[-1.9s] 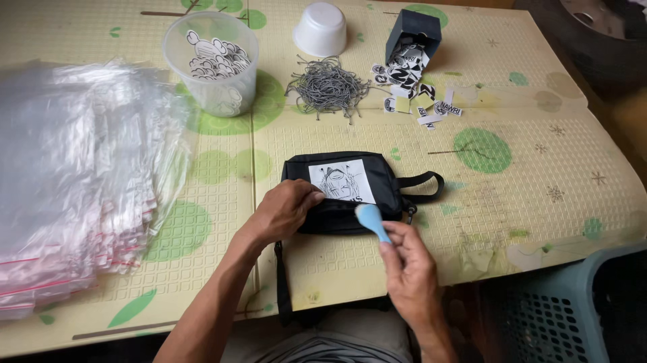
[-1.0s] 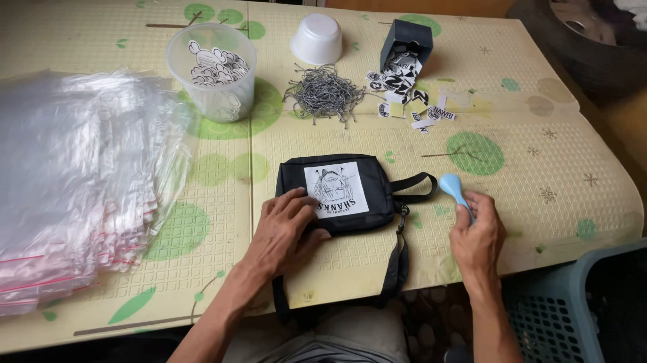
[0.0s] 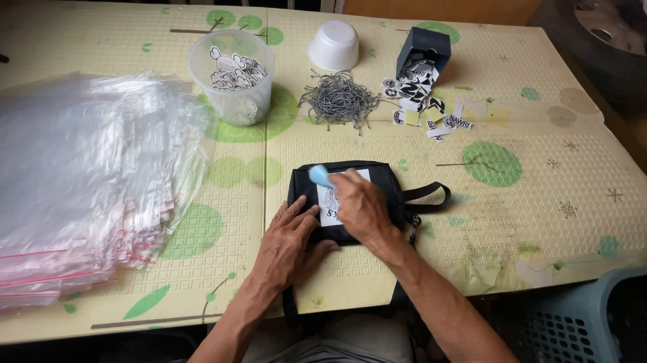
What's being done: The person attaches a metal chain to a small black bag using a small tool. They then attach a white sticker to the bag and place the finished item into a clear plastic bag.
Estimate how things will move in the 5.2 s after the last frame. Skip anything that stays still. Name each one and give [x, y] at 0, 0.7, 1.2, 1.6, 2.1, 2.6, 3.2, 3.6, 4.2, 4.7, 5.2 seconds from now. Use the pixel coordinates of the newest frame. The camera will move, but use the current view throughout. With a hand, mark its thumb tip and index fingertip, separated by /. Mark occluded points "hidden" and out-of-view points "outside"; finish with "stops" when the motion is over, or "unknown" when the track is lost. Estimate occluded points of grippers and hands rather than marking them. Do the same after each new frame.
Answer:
small black bag with white print: [344, 201] [342, 197] [335, 184] [332, 183] [330, 183] [333, 182] [335, 180] [333, 181] stops
small light blue brush: [325, 179] [458, 168] [460, 178] stops
left hand: [338, 243]/[318, 228] [331, 230]/[314, 224] [322, 213]/[309, 207] [264, 171]/[294, 175] [262, 172]/[296, 179] [265, 172]/[298, 181] [266, 171]/[296, 180] [265, 172]/[295, 180] [264, 171]/[296, 181] [273, 176]/[295, 181] [342, 216]/[330, 194]
right hand: [336, 188]/[326, 180] [462, 182]/[465, 171] [387, 209]/[395, 199] [302, 229]/[307, 224] [276, 220]/[293, 216] [274, 216]/[288, 213] [283, 214]/[288, 209] [281, 216]/[283, 212] [278, 218]/[283, 209] [320, 228]/[323, 231] [390, 235]/[413, 233]

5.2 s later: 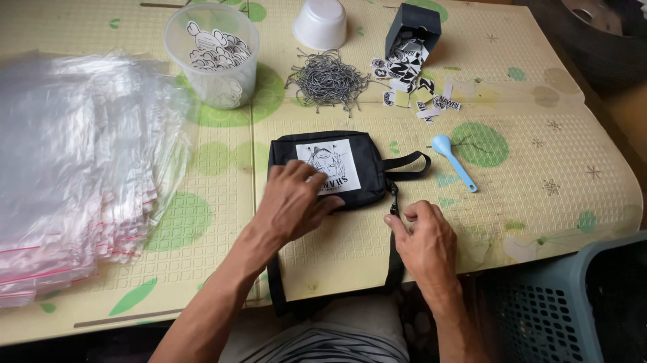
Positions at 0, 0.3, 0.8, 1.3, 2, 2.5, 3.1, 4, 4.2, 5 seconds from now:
left hand: [338, 202]/[325, 179] [349, 201]/[351, 197] [348, 188]/[342, 188] [365, 206]/[352, 190] [358, 190]/[350, 191] [362, 197]/[351, 188] [361, 189]/[349, 186] [365, 204]/[351, 185] [371, 201]/[349, 186] [367, 198]/[353, 183]
right hand: [386, 219]/[409, 216] [381, 210]/[385, 209] [359, 196]/[373, 194] [380, 192]/[397, 172] [369, 199]/[381, 191] [378, 193]/[390, 169] [370, 207]/[375, 206] [384, 196]/[386, 171] [383, 217]/[397, 208] [377, 188]/[387, 164]

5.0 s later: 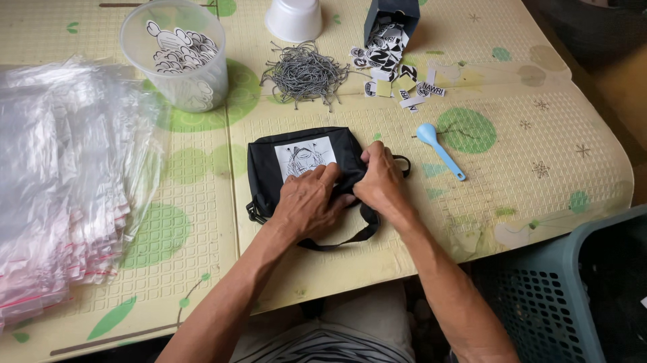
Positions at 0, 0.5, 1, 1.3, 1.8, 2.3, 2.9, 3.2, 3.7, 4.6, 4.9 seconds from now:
left hand: [349, 197]/[334, 182] [347, 194]/[336, 181] [344, 193]/[342, 190] [338, 196]/[339, 189] [339, 192]/[336, 179] [343, 195]/[340, 189] [319, 149]/[337, 174] [307, 183]/[313, 178] [302, 218]/[301, 213] stops
right hand: [361, 184]/[369, 159] [363, 214]/[376, 203] [367, 172]/[376, 152] [366, 157]/[367, 151] [355, 198]/[382, 182] [361, 179]/[374, 160] [373, 200]/[371, 164] [328, 208]/[331, 208] [318, 217]/[325, 214] [355, 208]/[367, 186] [358, 201]/[369, 205]

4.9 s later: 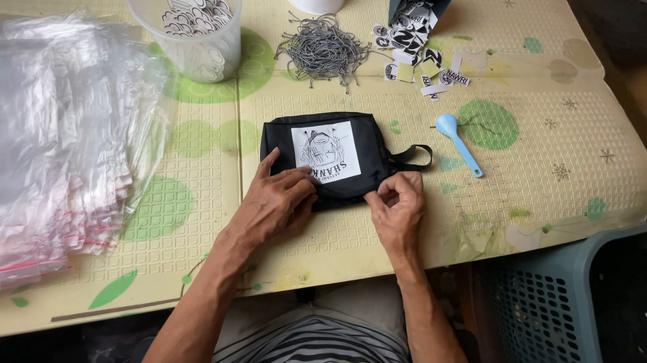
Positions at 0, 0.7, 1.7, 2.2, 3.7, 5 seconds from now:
left hand: [312, 200]/[311, 197] [314, 198]/[309, 199] [336, 203]/[338, 192] [341, 201]/[342, 199] stops
right hand: [371, 191]/[382, 196] [328, 198]/[331, 197] [373, 192]/[390, 174] [374, 167]/[380, 157] [372, 201]/[374, 205] [380, 189]/[384, 189]

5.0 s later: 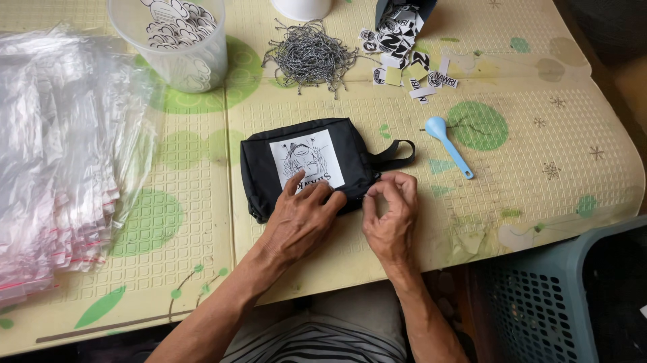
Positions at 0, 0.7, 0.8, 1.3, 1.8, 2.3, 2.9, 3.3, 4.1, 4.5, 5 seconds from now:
small black bag with white print: [307, 167] [307, 167] [307, 168] [296, 166] [296, 159] stops
thin grey tag string: hidden hidden hidden hidden hidden hidden [361, 46] [332, 52] [345, 63] [349, 68] [334, 74]
left hand: [331, 204]/[333, 204] [330, 205]/[331, 205] [329, 205]/[330, 205] [318, 208]/[320, 192] [352, 193]/[357, 166] [334, 115]/[324, 120] [317, 86]/[317, 101] [303, 59]/[300, 58] [302, 75]/[290, 65] [303, 76]/[292, 65] [303, 68]/[297, 65]
right hand: [370, 195]/[373, 195] [367, 196]/[369, 198] [370, 197]/[373, 200] [353, 199]/[360, 199] [359, 77]/[357, 80] [337, 84]/[342, 87] [372, 33]/[369, 37] [347, 47]/[349, 63] [356, 68]/[351, 58] [359, 70]/[360, 69] [336, 70]/[338, 64]

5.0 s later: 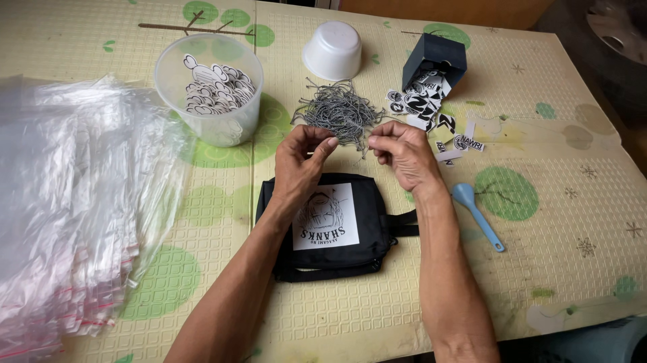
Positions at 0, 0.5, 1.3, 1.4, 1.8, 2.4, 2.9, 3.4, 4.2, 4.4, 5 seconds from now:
thin grey tag string: [365, 142] [345, 151] [340, 151] [338, 150] [338, 152] [340, 159] [337, 158] [335, 159] [330, 151] [329, 147] [337, 152]
left hand: [336, 138]/[330, 132] [346, 155]/[346, 144] [337, 144]/[339, 138] [337, 141]/[338, 135] [340, 144]/[341, 135] [341, 149]/[341, 136] [335, 152]/[334, 136] [327, 152]/[329, 139] [330, 143]/[327, 138] [329, 143]/[325, 139] [337, 148]/[328, 133]
right hand: [367, 139]/[370, 133] [348, 153]/[348, 145] [347, 138]/[349, 142] [343, 138]/[344, 141] [335, 149]/[341, 144] [335, 151]/[342, 146] [337, 160]/[342, 145] [339, 163]/[339, 149] [325, 157]/[334, 143] [331, 148]/[329, 146] [341, 145]/[339, 150]

